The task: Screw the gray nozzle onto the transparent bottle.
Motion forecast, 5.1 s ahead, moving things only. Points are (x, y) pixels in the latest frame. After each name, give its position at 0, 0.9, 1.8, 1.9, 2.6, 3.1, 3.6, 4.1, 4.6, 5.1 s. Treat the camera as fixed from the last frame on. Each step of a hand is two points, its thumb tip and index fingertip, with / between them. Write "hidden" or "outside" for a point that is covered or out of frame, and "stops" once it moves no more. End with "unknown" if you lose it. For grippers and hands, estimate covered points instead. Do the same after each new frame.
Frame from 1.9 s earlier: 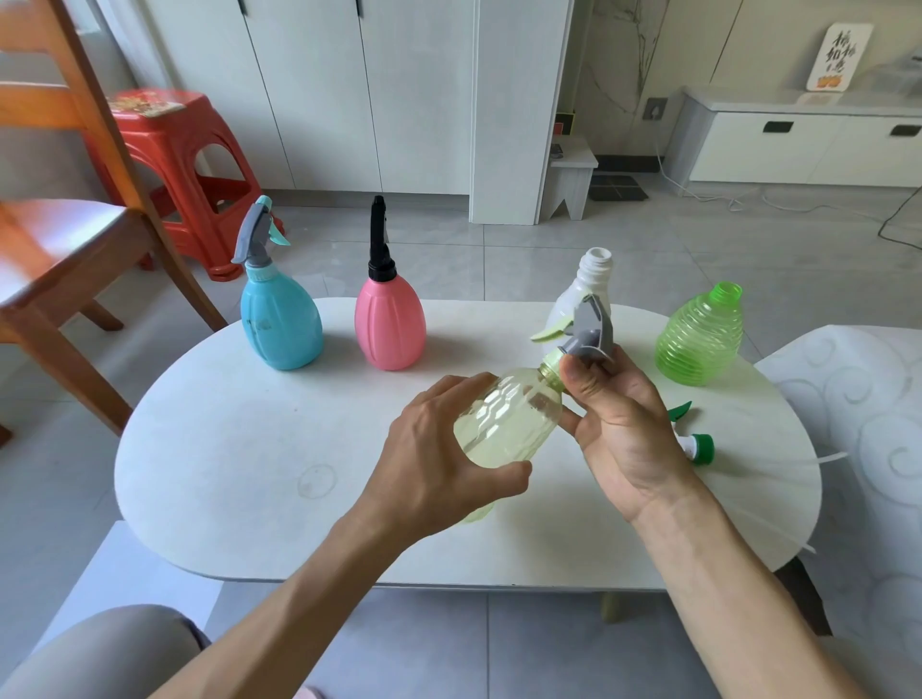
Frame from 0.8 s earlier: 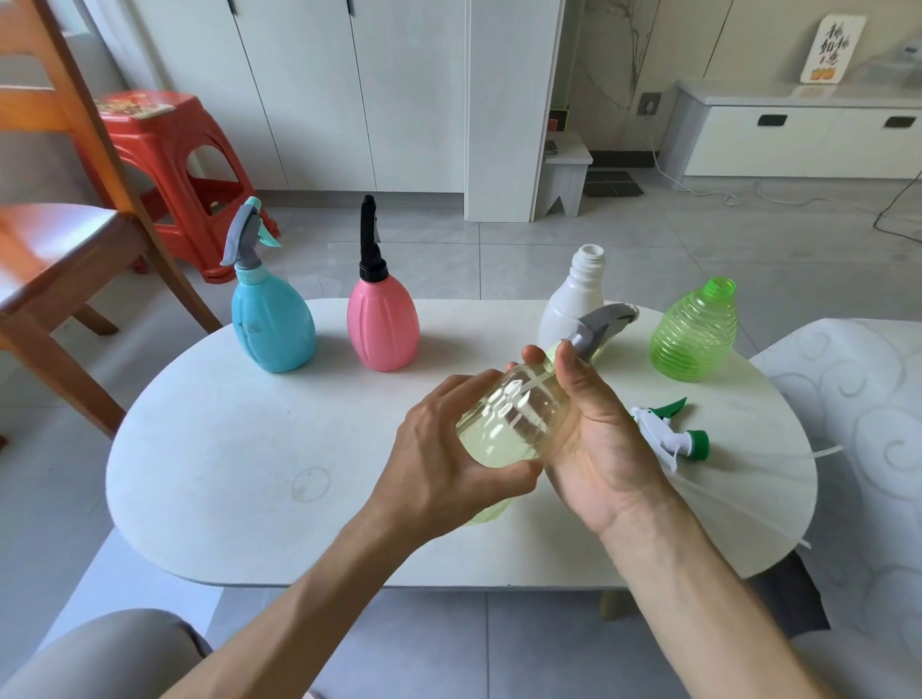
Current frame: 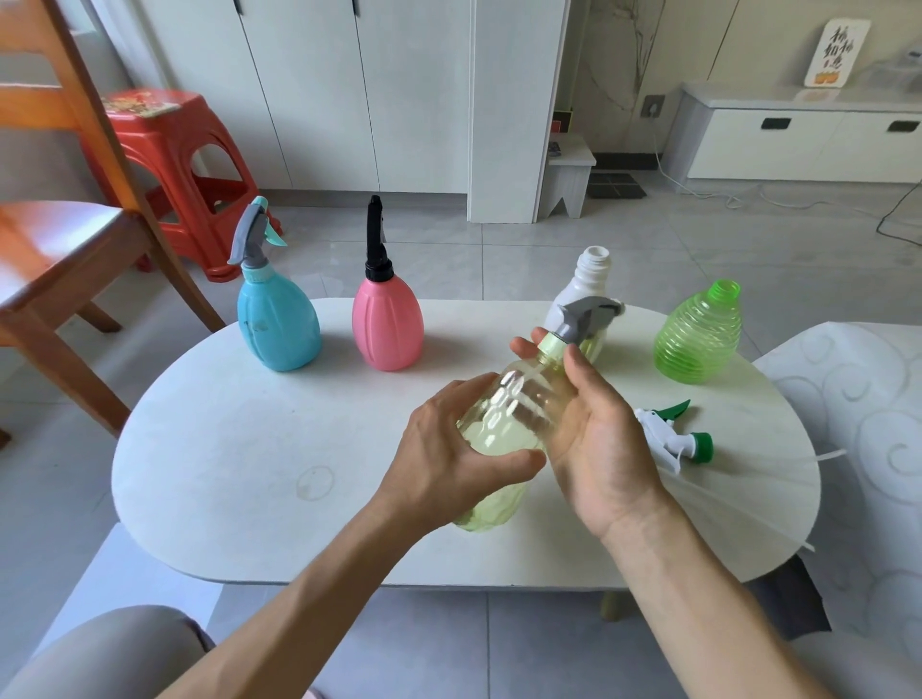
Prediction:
transparent yellowish bottle: (507, 437) (511, 456) (506, 480) (506, 478) (520, 473) (527, 468) (494, 432) (481, 315) (479, 323) (487, 317)
gray spray nozzle: (585, 320) (601, 315) (579, 304) (578, 301) (586, 313) (585, 311) (525, 327) (495, 211) (492, 221) (491, 221)
left hand: (538, 455)/(523, 385) (531, 458)/(541, 419) (504, 509)/(546, 463) (507, 510)/(539, 462) (532, 522)/(545, 463) (544, 513)/(539, 443) (529, 472)/(494, 368) (464, 477)/(450, 366) (468, 465)/(454, 361) (486, 456)/(483, 362)
right hand: (560, 351)/(530, 338) (566, 349)/(541, 336) (582, 349)/(534, 351) (578, 349)/(538, 353) (580, 351)/(536, 349) (566, 355)/(543, 362) (499, 378)/(505, 357) (475, 253)/(484, 241) (471, 262)/(485, 248) (509, 257)/(539, 241)

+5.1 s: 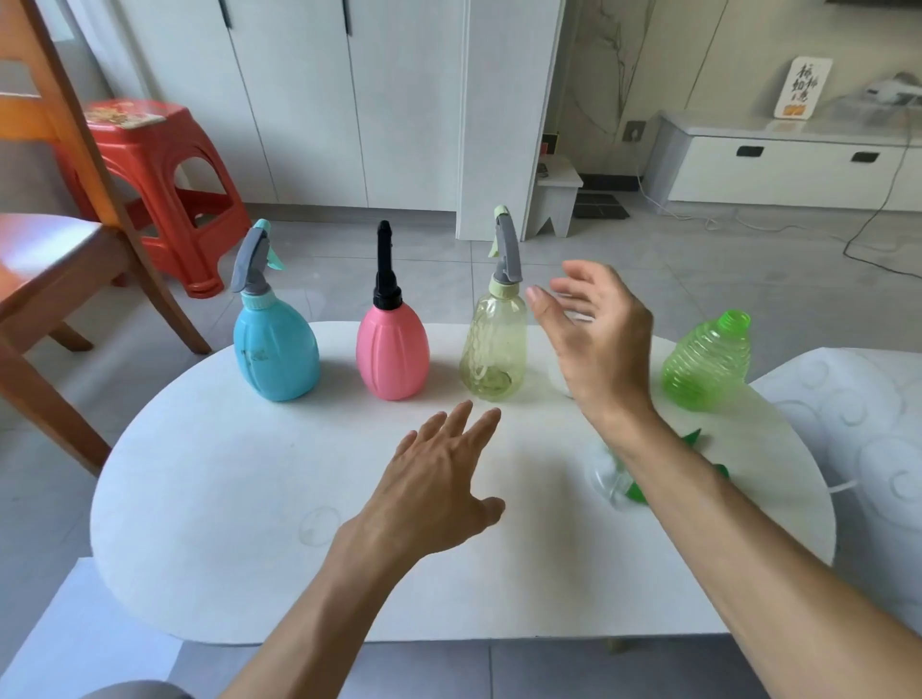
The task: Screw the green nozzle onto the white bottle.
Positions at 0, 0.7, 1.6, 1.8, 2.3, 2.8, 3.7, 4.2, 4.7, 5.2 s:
white plastic bottle: (631, 307) (631, 307) (618, 412) (606, 430) (608, 438) (546, 451) (558, 467) (562, 452) (557, 451) (574, 465)
green and translucent spray nozzle: (617, 480) (617, 480) (617, 480) (617, 480) (612, 463) (812, 306) (778, 302) (628, 344) (601, 345) (620, 345)
left hand: (506, 495)/(500, 394) (599, 470)/(588, 368) (642, 507)/(580, 367) (631, 478)/(598, 386) (604, 490)/(594, 402) (538, 512)/(536, 411) (544, 527)/(540, 424) (555, 516)/(544, 412) (556, 515)/(547, 410) (579, 523)/(563, 426)
right hand: (532, 290)/(560, 272) (584, 369)/(645, 322) (573, 454)/(578, 405) (613, 444)/(586, 423) (627, 476)/(630, 448) (802, 328)/(830, 313) (771, 318)/(763, 317) (637, 370)/(625, 358) (601, 386)/(596, 361) (597, 390)/(592, 338)

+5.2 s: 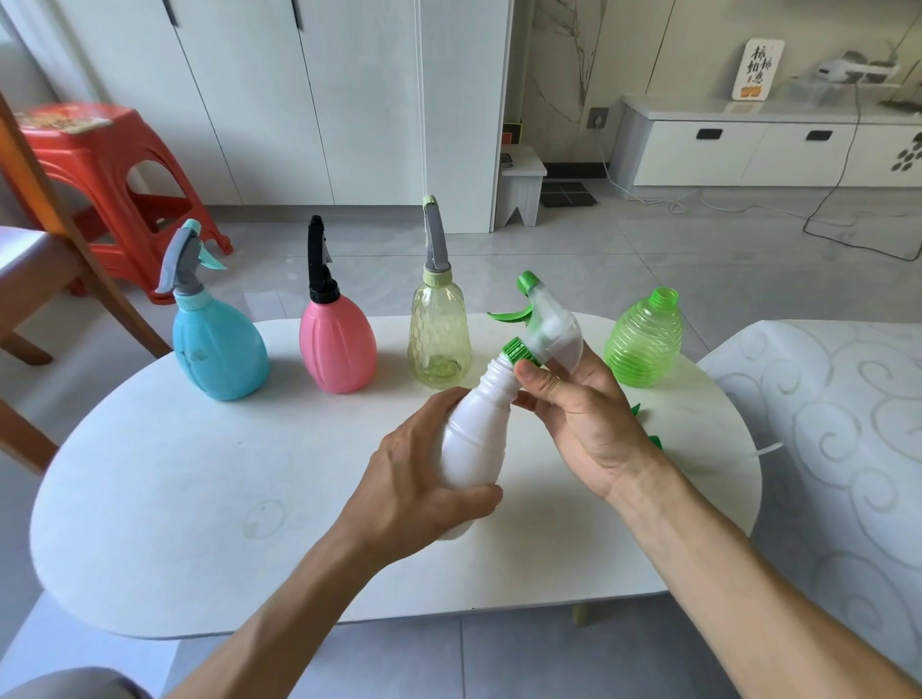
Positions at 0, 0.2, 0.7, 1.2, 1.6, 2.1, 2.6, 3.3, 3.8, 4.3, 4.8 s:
white plastic bottle: (475, 440) (470, 437) (474, 436) (464, 427) (469, 429) (493, 435) (484, 445) (487, 441) (485, 440) (481, 446) (490, 443)
green and translucent spray nozzle: (545, 326) (536, 327) (547, 333) (534, 330) (541, 333) (566, 321) (554, 317) (552, 329) (545, 308) (547, 318) (558, 313)
left hand: (500, 497)/(484, 405) (490, 498)/(481, 401) (488, 495)/(480, 395) (481, 483)/(466, 383) (484, 485)/(471, 387) (522, 487)/(496, 384) (515, 480)/(489, 399) (514, 489)/(482, 412) (518, 497)/(491, 409) (510, 499)/(487, 413) (522, 498)/(494, 406)
right hand: (514, 370)/(512, 320) (516, 377)/(511, 343) (512, 362)/(500, 363) (519, 347)/(492, 351) (512, 362)/(502, 367) (535, 343)/(541, 349) (531, 343)/(524, 341) (529, 345)/(502, 348) (537, 338)/(496, 335) (525, 344)/(497, 346) (540, 337)/(514, 346)

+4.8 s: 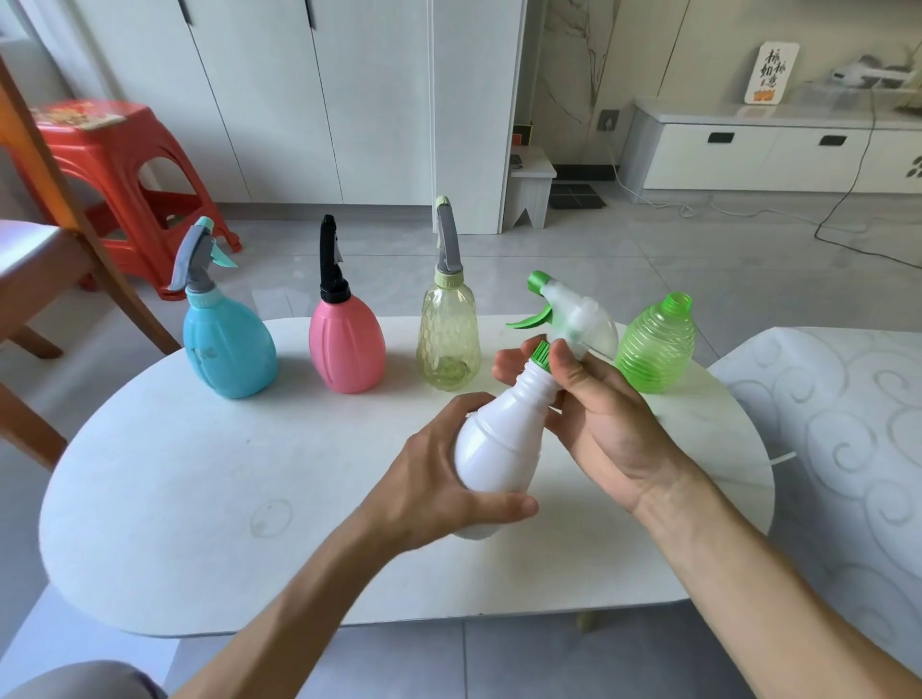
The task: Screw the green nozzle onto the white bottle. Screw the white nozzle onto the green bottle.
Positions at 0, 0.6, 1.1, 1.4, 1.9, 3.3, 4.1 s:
white plastic bottle: (500, 447) (493, 448) (500, 422) (529, 335) (510, 330) (574, 324) (574, 324)
green and translucent spray nozzle: (572, 317) (564, 310) (563, 297) (583, 235) (561, 236) (574, 241) (574, 241)
green ribbed bottle: (655, 346) (655, 346) (655, 346) (655, 346) (655, 346) (659, 342) (616, 375)
left hand: (533, 504)/(505, 410) (525, 503)/(508, 422) (519, 470)/(484, 383) (473, 461)/(449, 389) (446, 476)/(424, 394) (516, 464)/(483, 382) (592, 522)/(537, 360)
right hand: (554, 341)/(527, 350) (545, 341)/(518, 352) (539, 320)/(523, 333) (549, 257)/(557, 284) (535, 261)/(550, 282) (617, 362)/(694, 319) (592, 420)/(610, 349)

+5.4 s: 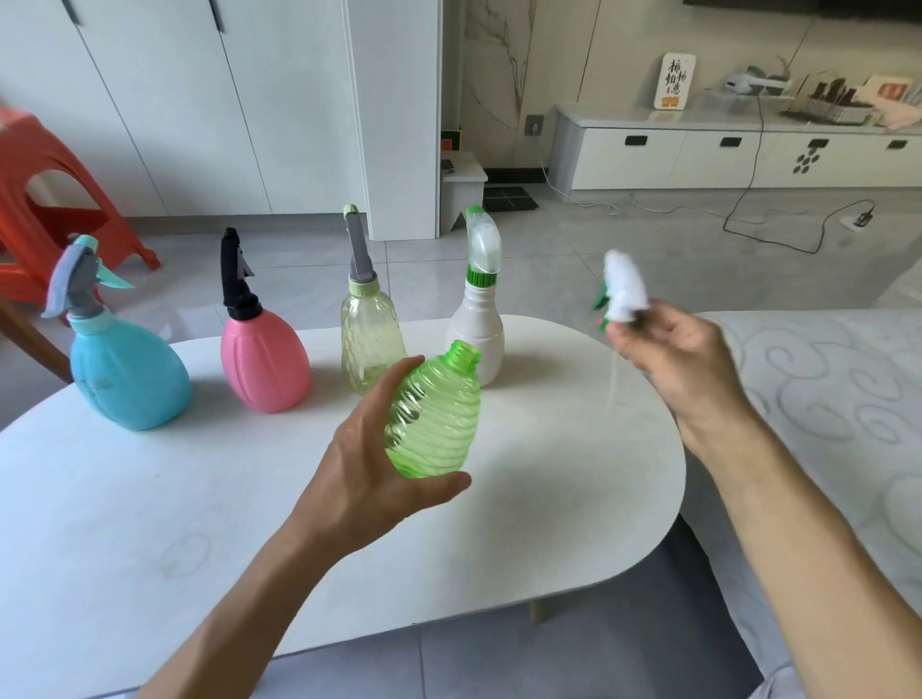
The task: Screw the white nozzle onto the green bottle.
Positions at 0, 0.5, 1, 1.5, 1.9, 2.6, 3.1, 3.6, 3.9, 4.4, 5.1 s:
green ribbed bottle: (434, 415) (442, 445) (431, 427) (424, 431) (425, 430) (428, 432) (430, 432) (429, 429) (427, 426) (427, 425) (432, 432)
white spray nozzle with green trigger: (621, 291) (650, 253) (512, 303) (488, 332) (491, 334) (491, 341) (485, 334) (481, 331) (475, 330) (475, 327) (485, 328)
left hand: (469, 491)/(427, 362) (464, 520)/(440, 388) (454, 500)/(426, 369) (446, 503)/(418, 373) (444, 498)/(416, 371) (447, 498)/(417, 375) (458, 495)/(426, 376) (454, 491)/(418, 377) (452, 490)/(416, 376) (453, 490)/(415, 376) (456, 500)/(425, 379)
right hand: (608, 326)/(607, 313) (639, 269)/(623, 261) (493, 345)/(482, 322) (462, 376)/(456, 358) (452, 365)/(450, 352) (450, 358)/(443, 356) (436, 365)/(440, 360) (447, 363)/(439, 361) (457, 347)/(437, 347) (457, 354)/(432, 345) (462, 349)/(425, 347)

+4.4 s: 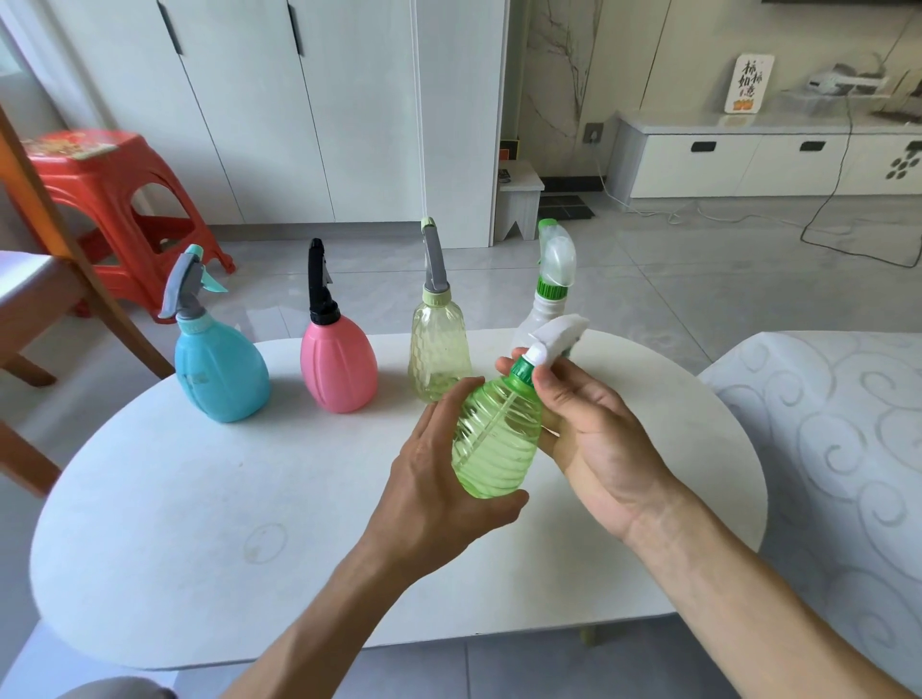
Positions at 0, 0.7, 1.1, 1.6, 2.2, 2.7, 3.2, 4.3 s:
green ribbed bottle: (497, 437) (502, 444) (503, 449) (515, 459) (505, 451) (511, 447) (533, 403) (642, 348)
white spray nozzle with green trigger: (553, 342) (564, 343) (570, 341) (582, 326) (557, 332) (561, 331) (583, 277) (665, 274)
left hand: (524, 504)/(489, 388) (528, 514)/(500, 391) (528, 522)/(508, 382) (538, 524)/(517, 409) (543, 514)/(507, 409) (558, 507)/(503, 405) (572, 497)/(490, 365) (492, 467)/(483, 409)
right hand: (536, 369)/(509, 357) (543, 363)/(502, 360) (543, 369)/(503, 372) (559, 358)/(511, 358) (536, 363)/(504, 375) (535, 362)/(510, 368) (493, 433)/(544, 336) (633, 359)/(648, 307)

